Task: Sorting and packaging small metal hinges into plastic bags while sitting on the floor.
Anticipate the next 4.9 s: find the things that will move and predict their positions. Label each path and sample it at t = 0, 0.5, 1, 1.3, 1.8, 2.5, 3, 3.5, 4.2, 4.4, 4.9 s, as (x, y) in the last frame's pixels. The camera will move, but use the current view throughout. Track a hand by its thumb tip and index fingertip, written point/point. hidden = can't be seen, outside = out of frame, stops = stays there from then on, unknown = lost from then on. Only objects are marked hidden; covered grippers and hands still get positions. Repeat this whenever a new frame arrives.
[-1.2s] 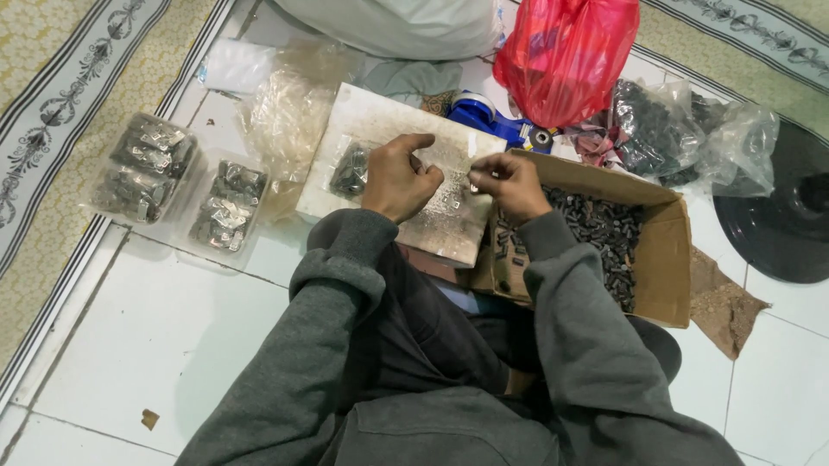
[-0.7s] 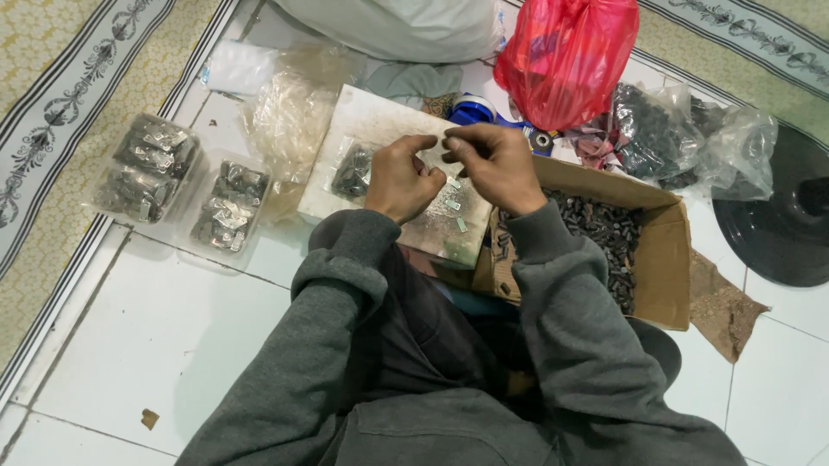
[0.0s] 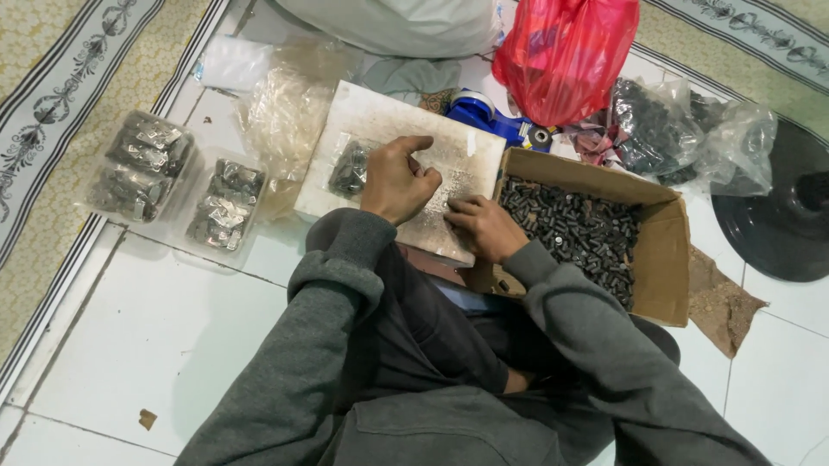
clear plastic bag of metal hinges: (351, 170) (351, 170) (352, 169) (345, 171) (436, 170) (445, 193) (446, 188) (438, 206) (454, 160) (445, 173) (424, 166)
small silver metal hinges: (451, 211) (462, 204) (441, 157) hidden hidden hidden hidden hidden hidden hidden hidden
left hand: (429, 173)/(431, 143) (429, 175)/(431, 145) (431, 173)/(436, 140) (423, 166)/(429, 130) (405, 110)/(391, 85) (432, 127)/(427, 131) (429, 136)/(422, 126) (457, 160)/(448, 145) (449, 181)/(464, 171) (449, 235)/(437, 239) (444, 260)/(439, 259)
right hand: (454, 229)/(443, 217) (460, 211)/(458, 199) (444, 165)/(438, 148) (436, 145)/(441, 135) (447, 97)/(448, 98) (481, 131)/(492, 125) (501, 123)/(510, 107) (481, 165)/(488, 154) (496, 202)/(496, 200) (490, 180)/(489, 158) (414, 168)/(424, 137)

